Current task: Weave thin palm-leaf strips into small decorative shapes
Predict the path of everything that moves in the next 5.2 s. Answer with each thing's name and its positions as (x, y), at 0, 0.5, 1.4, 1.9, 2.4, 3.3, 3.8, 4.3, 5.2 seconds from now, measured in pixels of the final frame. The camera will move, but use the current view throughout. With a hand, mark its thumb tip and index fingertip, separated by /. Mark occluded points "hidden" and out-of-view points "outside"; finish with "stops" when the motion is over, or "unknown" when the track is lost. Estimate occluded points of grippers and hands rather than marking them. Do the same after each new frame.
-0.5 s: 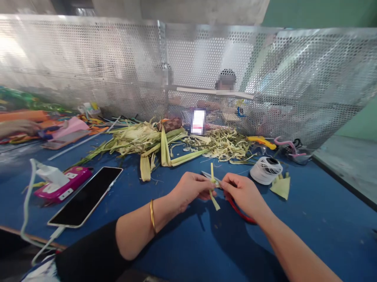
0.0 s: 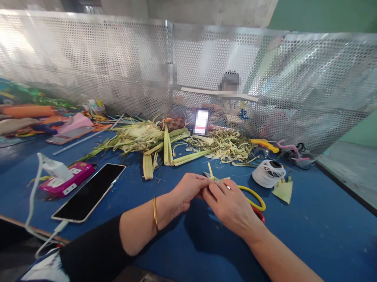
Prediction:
small woven palm-leaf strip piece: (212, 179) (210, 178) (209, 170) (211, 174) (217, 182) (217, 195) (220, 200) (212, 173) (212, 174)
left hand: (216, 185)/(217, 188) (220, 178)/(214, 185) (215, 169)/(213, 172) (219, 176)/(214, 180) (226, 182)/(220, 187) (228, 199)/(223, 209) (225, 203)/(223, 212) (222, 177)/(219, 180) (216, 170)/(215, 172)
right hand: (210, 194)/(205, 193) (210, 198)/(202, 193) (217, 184)/(214, 179) (215, 185)/(220, 198) (221, 175)/(220, 184) (215, 185)/(214, 189) (218, 182)/(221, 188) (214, 184)/(217, 196) (209, 188)/(210, 202)

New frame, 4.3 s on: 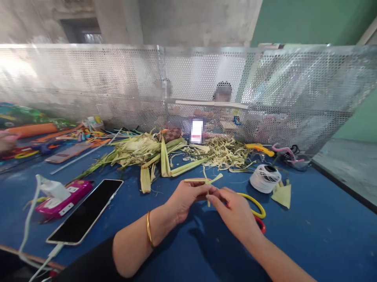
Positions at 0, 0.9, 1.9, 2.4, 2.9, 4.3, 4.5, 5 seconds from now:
small woven palm-leaf strip piece: (208, 183) (208, 184) (210, 187) (210, 188) (210, 193) (207, 183) (207, 180) (205, 180)
left hand: (217, 187)/(215, 189) (211, 179)/(212, 181) (214, 191)/(214, 192) (214, 188)/(213, 188) (219, 191)/(217, 199) (216, 188)/(215, 186) (215, 184)/(214, 178) (212, 185)/(211, 179)
right hand: (211, 194)/(215, 206) (207, 199)/(209, 213) (214, 196)/(221, 211) (214, 197)/(219, 211) (223, 181)/(222, 178) (228, 183)/(225, 179) (211, 194)/(212, 203) (212, 194)/(217, 208)

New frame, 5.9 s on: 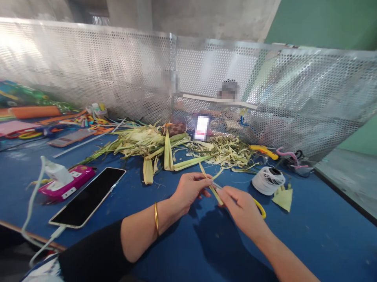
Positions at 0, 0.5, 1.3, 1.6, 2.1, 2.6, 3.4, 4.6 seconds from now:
small woven palm-leaf strip piece: (210, 182) (216, 192) (217, 190) (214, 184) (213, 184) (217, 187) (211, 183) (218, 185)
left hand: (213, 181)/(214, 180) (223, 188)/(223, 196) (219, 191)/(224, 196) (213, 187)/(222, 184) (217, 188)/(219, 180) (219, 189)/(220, 183) (216, 189)/(217, 184) (221, 190)/(220, 190)
right hand: (218, 190)/(224, 205) (227, 181)/(229, 190) (222, 190)/(220, 190) (219, 192)/(213, 193) (209, 201)/(201, 200) (222, 185)/(223, 190) (220, 191)/(213, 193) (223, 186)/(223, 186)

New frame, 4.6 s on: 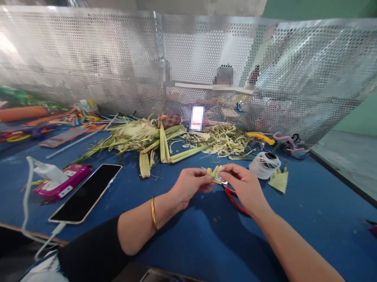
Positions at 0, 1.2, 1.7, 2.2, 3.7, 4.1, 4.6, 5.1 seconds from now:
small woven palm-leaf strip piece: (213, 173) (213, 184) (214, 185) (214, 184) (221, 193) (222, 198) (214, 184) (208, 173)
left hand: (217, 178)/(216, 178) (214, 190)/(211, 182) (215, 189)/(214, 186) (216, 191)/(218, 188) (228, 201)/(220, 204) (233, 206)/(221, 211) (222, 190)/(219, 194) (214, 181)/(215, 182)
right hand: (218, 173)/(218, 173) (217, 185)/(220, 190) (218, 187)/(220, 191) (216, 184)/(218, 190) (217, 175)/(221, 182) (212, 176)/(218, 185) (216, 178)/(218, 184) (212, 187)/(205, 189)

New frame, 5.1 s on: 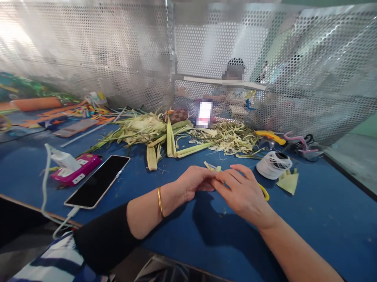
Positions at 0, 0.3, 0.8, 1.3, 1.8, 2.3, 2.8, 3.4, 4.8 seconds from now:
small woven palm-leaf strip piece: (215, 169) (215, 170) (215, 167) (217, 170) (221, 174) (224, 179) (216, 172) (217, 170) (224, 182)
left hand: (221, 178)/(222, 179) (223, 177)/(222, 178) (226, 169)/(223, 173) (225, 170)/(220, 174) (232, 176)/(224, 181) (232, 184)/(225, 188) (228, 168)/(218, 179) (225, 171)/(220, 175) (234, 188)/(227, 195)
right hand: (219, 183)/(212, 185) (219, 184)/(209, 184) (221, 181)/(214, 178) (223, 174)/(225, 183) (223, 169)/(222, 174) (227, 169)/(228, 176) (222, 172)/(224, 180) (226, 174)/(232, 186) (224, 173)/(227, 178)

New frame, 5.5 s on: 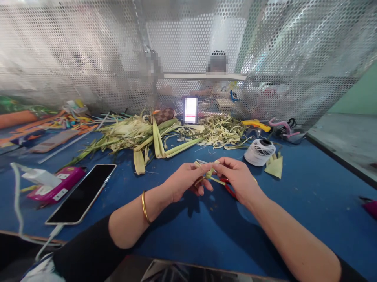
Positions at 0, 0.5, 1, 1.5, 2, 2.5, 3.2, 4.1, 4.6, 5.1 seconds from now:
small woven palm-leaf strip piece: (209, 172) (210, 175) (209, 170) (203, 163) (202, 165) (206, 169) (207, 170) (209, 170) (204, 163) (203, 165)
left hand: (216, 165)/(215, 178) (217, 176)/(214, 182) (211, 162)/(211, 176) (211, 166)/(205, 161) (207, 166)/(206, 164) (214, 168)/(213, 175) (212, 167)/(214, 174) (214, 169)/(214, 175) (211, 165)/(207, 168) (211, 166)/(204, 169)
right hand: (211, 164)/(215, 171) (211, 165)/(216, 173) (223, 156)/(220, 158) (203, 172)/(207, 181) (206, 174)/(213, 185) (213, 162)/(213, 164) (215, 158)/(214, 161) (214, 160)/(212, 165) (209, 168)/(209, 175) (210, 170)/(211, 177)

